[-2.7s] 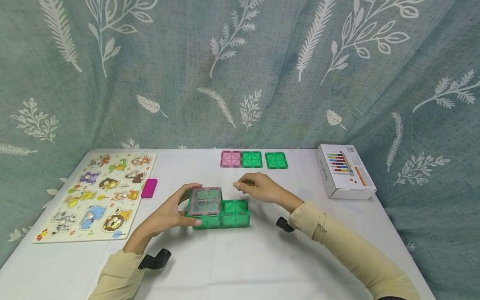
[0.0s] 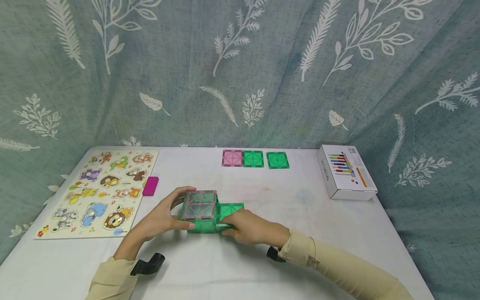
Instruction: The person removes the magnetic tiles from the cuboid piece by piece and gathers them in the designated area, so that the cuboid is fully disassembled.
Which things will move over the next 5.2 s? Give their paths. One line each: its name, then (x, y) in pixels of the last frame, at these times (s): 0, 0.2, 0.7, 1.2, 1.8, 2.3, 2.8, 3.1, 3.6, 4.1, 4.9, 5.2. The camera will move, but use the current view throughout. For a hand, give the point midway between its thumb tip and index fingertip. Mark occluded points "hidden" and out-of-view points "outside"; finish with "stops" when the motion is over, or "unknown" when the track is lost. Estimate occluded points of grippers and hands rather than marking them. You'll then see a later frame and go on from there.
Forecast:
green square magnetic tile: (227, 225) (226, 225) (229, 230) (229, 238) (239, 201) (238, 185) (233, 181) stops
right hand: (212, 232) (212, 231) (213, 237) (213, 235) (231, 193) (233, 177) (228, 172) (227, 172) (228, 172) (228, 173) (228, 172) (223, 179)

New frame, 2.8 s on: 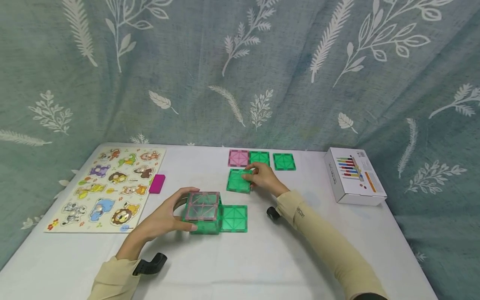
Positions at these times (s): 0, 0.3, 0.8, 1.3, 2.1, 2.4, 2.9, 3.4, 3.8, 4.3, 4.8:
right hand: (234, 172) (233, 172) (234, 173) (234, 173) (234, 172) (229, 179) (224, 202) (223, 214) stops

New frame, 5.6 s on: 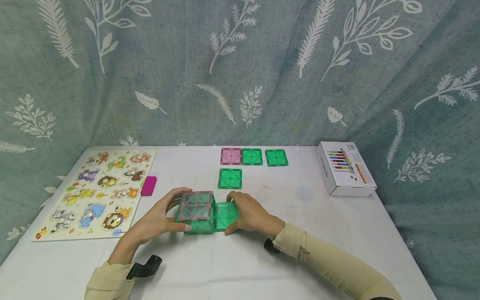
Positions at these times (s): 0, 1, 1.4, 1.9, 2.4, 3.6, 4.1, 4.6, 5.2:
green square magnetic tile: (227, 216) (228, 217) (229, 220) (233, 212) (240, 205) (260, 182) (258, 179) stops
right hand: (216, 216) (218, 214) (220, 213) (225, 201) (233, 192) (256, 172) stops

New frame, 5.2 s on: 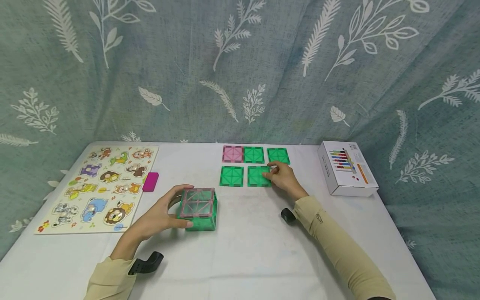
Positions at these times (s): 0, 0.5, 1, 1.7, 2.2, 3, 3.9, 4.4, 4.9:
right hand: (256, 169) (256, 170) (256, 170) (256, 169) (251, 169) (208, 198) (194, 203) stops

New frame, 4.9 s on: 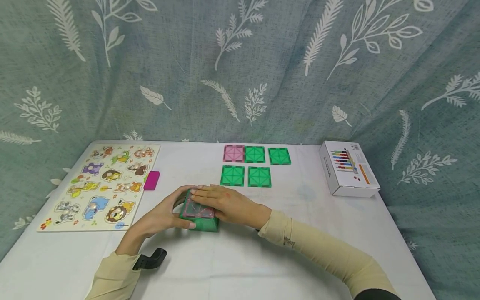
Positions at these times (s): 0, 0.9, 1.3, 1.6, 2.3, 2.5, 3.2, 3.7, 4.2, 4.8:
pink square magnetic tile: (200, 204) (199, 204) (198, 201) (199, 200) (201, 195) (202, 193) (204, 187) (205, 184) (208, 181) (211, 179)
right hand: (192, 204) (192, 203) (192, 202) (193, 200) (192, 195) (192, 194) (190, 190) (192, 186) (195, 183) (197, 181)

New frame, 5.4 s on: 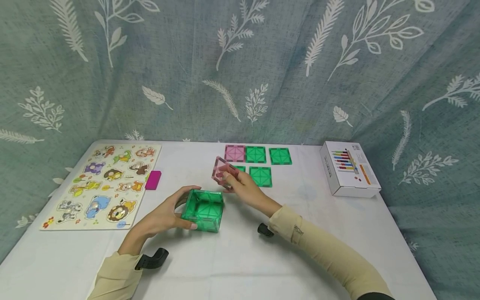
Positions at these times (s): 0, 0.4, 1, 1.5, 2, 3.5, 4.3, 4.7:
pink square magnetic tile: (224, 172) (238, 171) (260, 165) (280, 165) (287, 170) (289, 177) stops
right hand: (212, 171) (227, 169) (252, 164) (274, 162) (284, 163) (287, 172) stops

